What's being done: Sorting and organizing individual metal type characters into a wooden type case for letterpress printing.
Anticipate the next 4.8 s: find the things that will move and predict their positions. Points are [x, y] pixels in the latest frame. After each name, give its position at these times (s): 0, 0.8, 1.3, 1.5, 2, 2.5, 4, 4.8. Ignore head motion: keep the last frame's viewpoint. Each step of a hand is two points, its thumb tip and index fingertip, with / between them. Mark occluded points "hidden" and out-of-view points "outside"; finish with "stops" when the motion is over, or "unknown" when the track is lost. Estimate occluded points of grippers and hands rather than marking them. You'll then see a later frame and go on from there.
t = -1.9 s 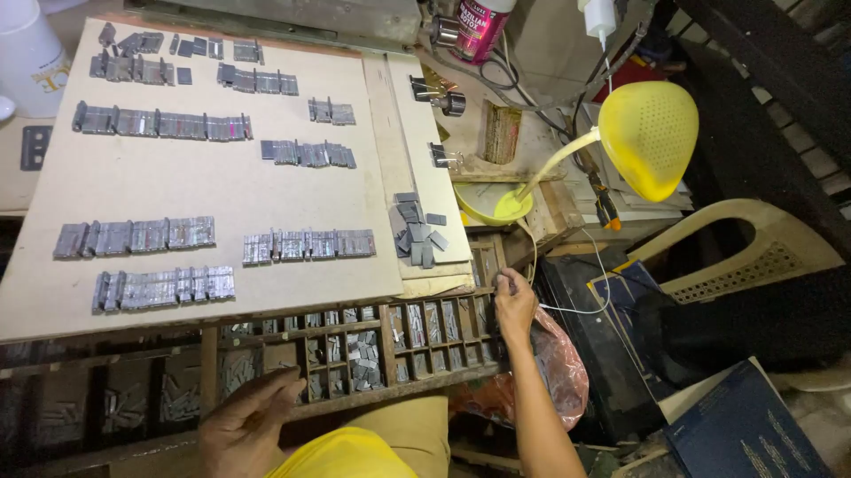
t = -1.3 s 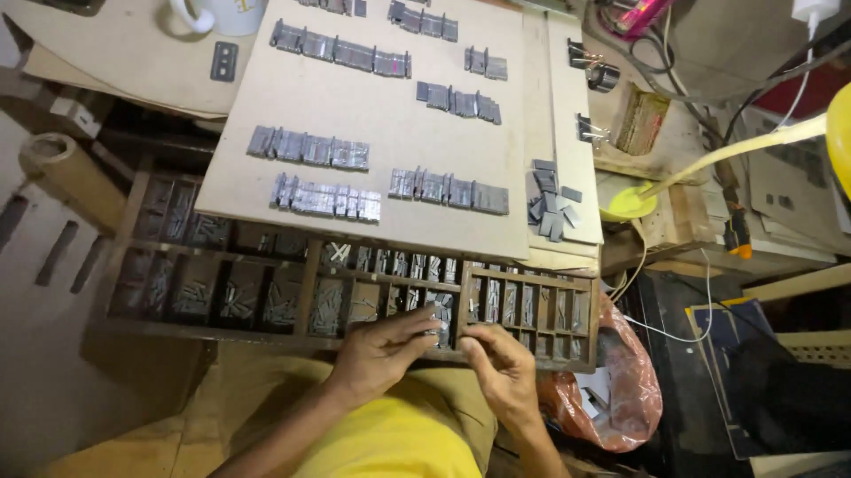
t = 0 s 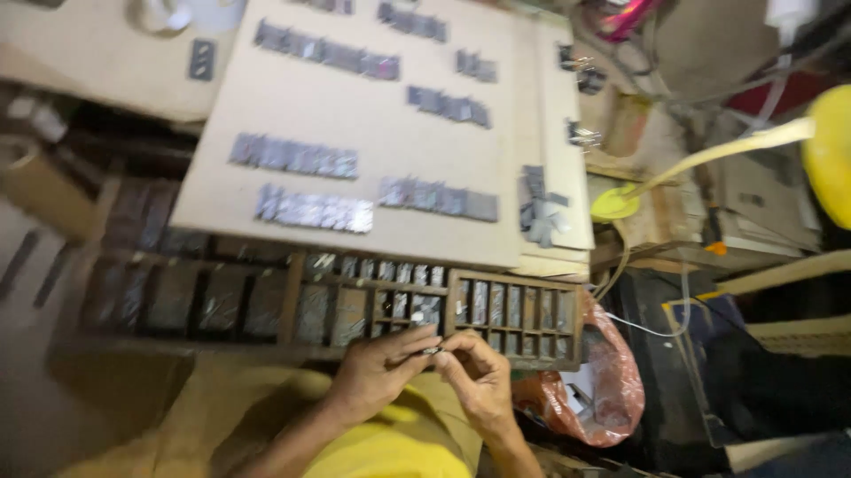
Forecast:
cream cardboard board carrying rows of type: [392, 122] [392, 122] [385, 118] [384, 112] [399, 119] [383, 66] [388, 78] [388, 78]
small bunch of metal type pieces: [429, 351] [287, 288] [102, 206] outside [70, 126] [73, 89] [403, 355] [385, 346]
left hand: [433, 361]/[435, 328] [397, 347]/[403, 326] [244, 346]/[242, 284] [13, 151]/outside [88, 133]/[61, 100] [117, 98]/[32, 61] [405, 366]/[407, 324] [384, 352]/[392, 337]
right hand: [439, 356]/[438, 354] [555, 238]/[556, 236] [538, 257]/[517, 280] [634, 225]/[584, 188] [650, 228]/[597, 196] [654, 202]/[605, 164] [408, 359]/[405, 355] [463, 269]/[463, 260]

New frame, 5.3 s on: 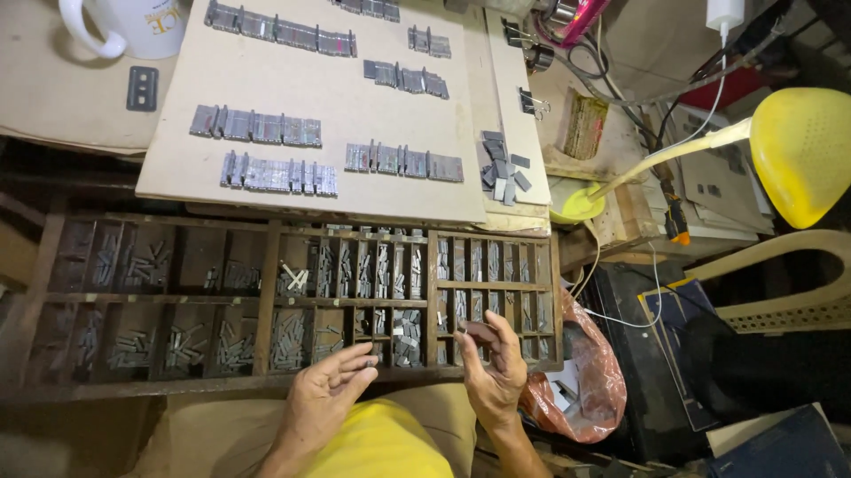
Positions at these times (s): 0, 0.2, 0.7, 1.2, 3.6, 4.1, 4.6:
small bunch of metal type pieces: [371, 361] [373, 361] [379, 365] [389, 360] hidden hidden hidden
left hand: [371, 376]/[369, 344] [371, 377]/[372, 345] [376, 373]/[386, 359] [390, 376]/[386, 339] [129, 317]/[116, 301] [79, 194]/[85, 158] [113, 12]/[160, 2]
right hand: [463, 339]/[488, 314] [478, 347]/[489, 319] [472, 263]/[474, 254] [417, 349]/[408, 342] [504, 251]/[491, 243] [456, 64]/[447, 47] [488, 88]/[480, 83]

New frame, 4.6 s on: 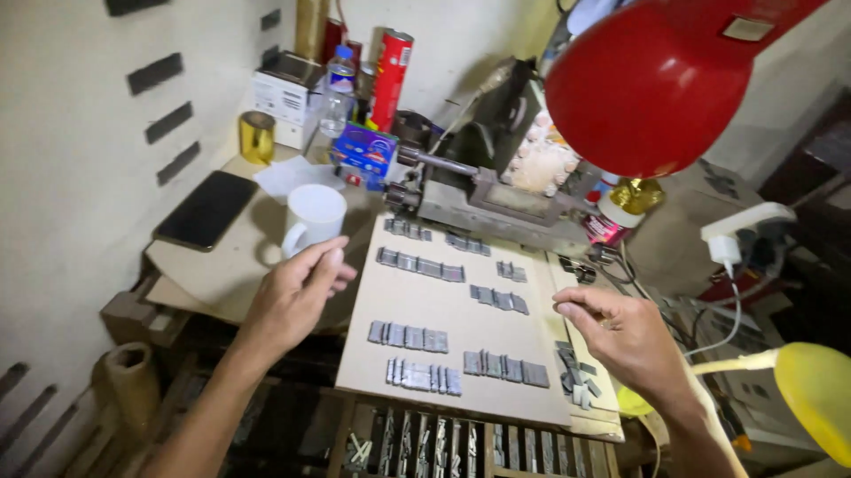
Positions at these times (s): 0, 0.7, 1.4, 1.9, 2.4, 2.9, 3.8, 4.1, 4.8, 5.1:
left hand: [335, 255]/[350, 242] [397, 294]/[416, 273] [439, 297]/[447, 316] [434, 300]/[448, 311] [462, 296]/[471, 304] [467, 295]/[475, 303] [467, 295]/[468, 301] [477, 301]/[480, 300] [507, 306]/[487, 308] [506, 306]/[500, 308]
right hand: [563, 309]/[553, 302] [575, 321]/[564, 315] stops

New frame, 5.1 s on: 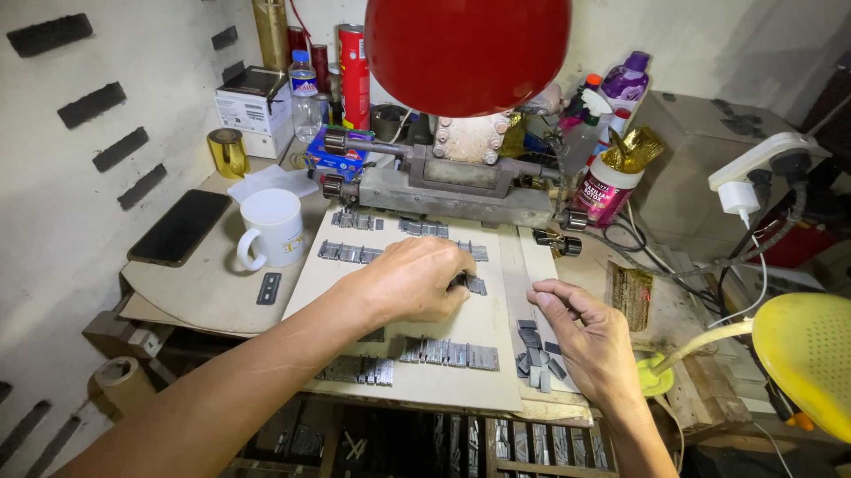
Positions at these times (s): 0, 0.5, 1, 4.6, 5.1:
short line of metal type pieces: [476, 285] [477, 285] [476, 281] hidden outside
left hand: [453, 287]/[452, 291] [477, 296]/[467, 281] [480, 282]/[462, 281] unknown

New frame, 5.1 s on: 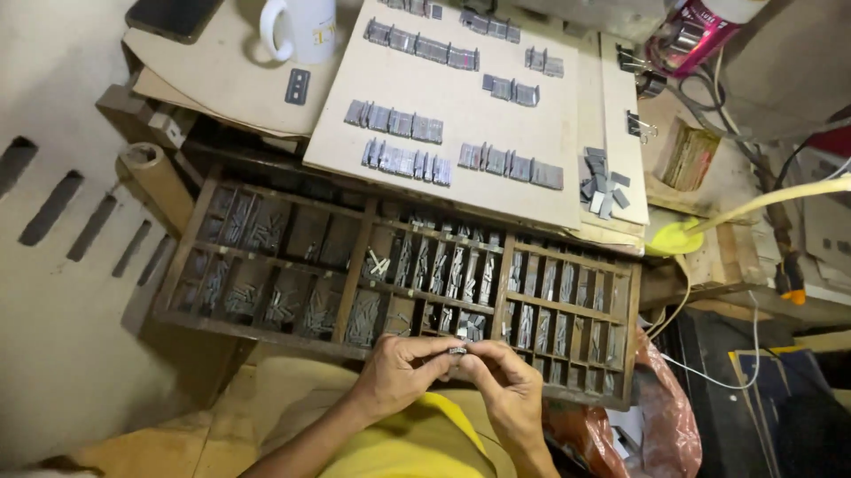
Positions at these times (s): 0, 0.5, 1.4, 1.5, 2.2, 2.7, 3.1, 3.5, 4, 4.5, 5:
left hand: [457, 361]/[464, 341] [455, 365]/[459, 345] [445, 365]/[454, 347] stops
right hand: [466, 362]/[463, 348] [463, 367]/[460, 351] [456, 368]/[457, 351] [454, 368]/[454, 352] [452, 370]/[451, 355] stops

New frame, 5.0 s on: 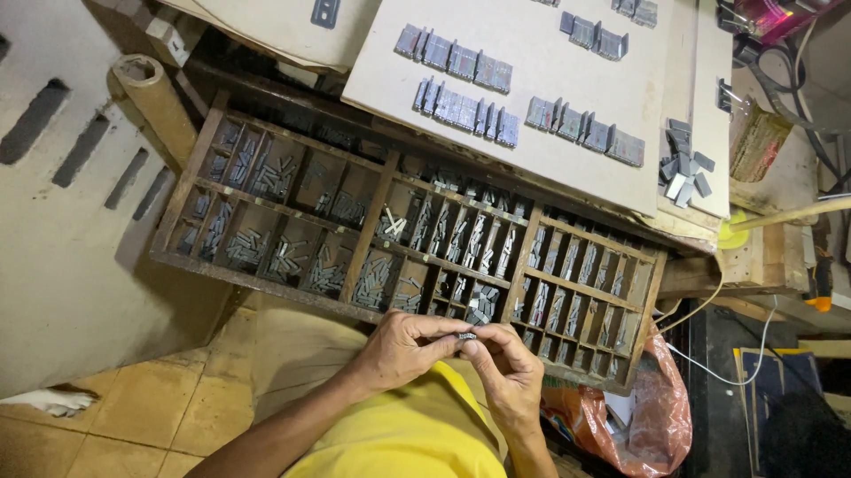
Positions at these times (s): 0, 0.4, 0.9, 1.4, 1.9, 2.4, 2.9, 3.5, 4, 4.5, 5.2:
right hand: [469, 349]/[471, 331] [469, 349]/[471, 332] [479, 342]/[480, 337] [598, 290]/[597, 283] [598, 269]/[597, 263] [480, 356]/[480, 333] [498, 334]/[495, 334] [620, 344]/[619, 337] [599, 322]/[599, 315] [589, 254]/[592, 244] [492, 353]/[488, 332]

